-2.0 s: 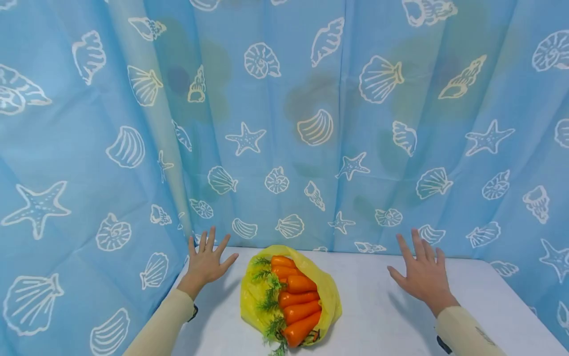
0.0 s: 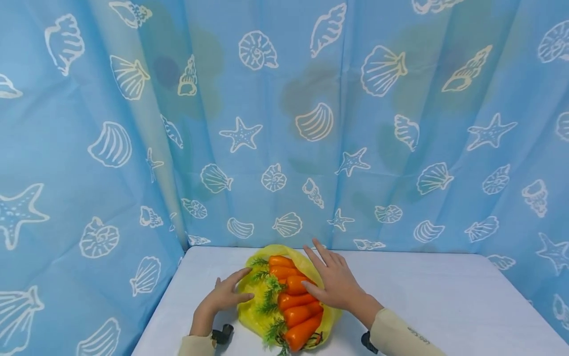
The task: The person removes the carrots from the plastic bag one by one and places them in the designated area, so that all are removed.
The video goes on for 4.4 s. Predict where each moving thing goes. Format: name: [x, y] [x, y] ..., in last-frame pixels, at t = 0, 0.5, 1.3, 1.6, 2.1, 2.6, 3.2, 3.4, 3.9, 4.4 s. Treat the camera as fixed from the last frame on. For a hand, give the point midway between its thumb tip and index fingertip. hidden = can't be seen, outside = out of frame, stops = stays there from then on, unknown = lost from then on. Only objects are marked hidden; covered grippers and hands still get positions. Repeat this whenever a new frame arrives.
orange carrot with green leaves: [299, 284] [299, 284] [299, 284] [299, 284] [299, 285] [298, 286] [289, 273] [288, 265] [303, 254] [328, 250]
right hand: [307, 261] [295, 266] [290, 269] [292, 271] [294, 280] [294, 282] [279, 263] [279, 254] [293, 239] [318, 234]

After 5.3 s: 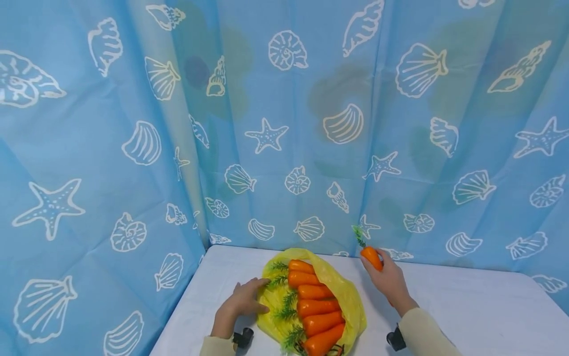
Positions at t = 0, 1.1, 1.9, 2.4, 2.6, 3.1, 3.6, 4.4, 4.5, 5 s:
orange carrot with green leaves: [378, 266] [375, 275] [371, 284] stops
right hand: [370, 251] [373, 265] [370, 271] stops

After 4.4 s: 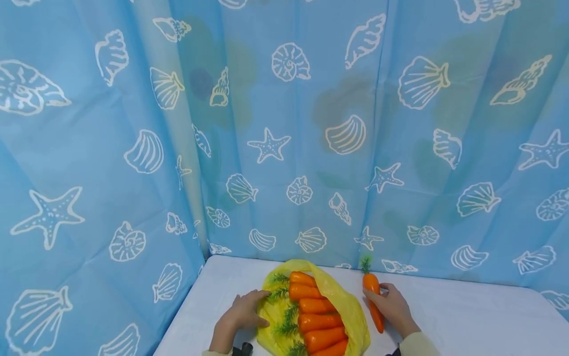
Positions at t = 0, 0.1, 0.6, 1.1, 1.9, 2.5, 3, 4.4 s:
right hand: [373, 286] [373, 287] [373, 286] [380, 278] [352, 272] [331, 292] [321, 313] [315, 341]

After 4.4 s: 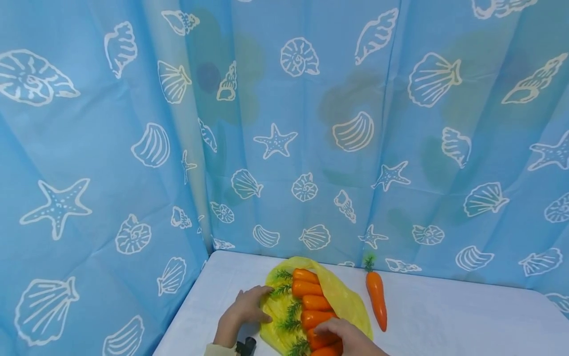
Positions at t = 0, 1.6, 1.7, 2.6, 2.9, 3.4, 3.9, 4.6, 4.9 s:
orange carrot with green leaves: [328, 351] hidden [323, 352] [319, 324] [325, 313] [337, 307] [344, 306] [365, 293] [375, 290]

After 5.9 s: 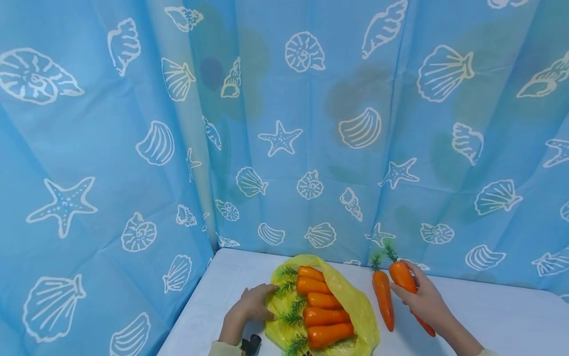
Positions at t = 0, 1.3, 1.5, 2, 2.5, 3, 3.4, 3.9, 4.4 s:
orange carrot with green leaves: [410, 291] [414, 295] [413, 295] [411, 296] [410, 299] stops
right hand: [394, 267] [406, 277] [405, 276] [406, 279] stops

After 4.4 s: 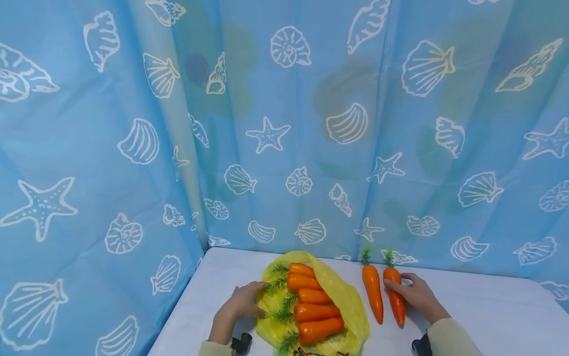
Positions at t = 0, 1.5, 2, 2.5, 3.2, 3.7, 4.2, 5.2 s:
right hand: [395, 276] [390, 258] [366, 263] [353, 271] [336, 283] [331, 285] [325, 289] [313, 309]

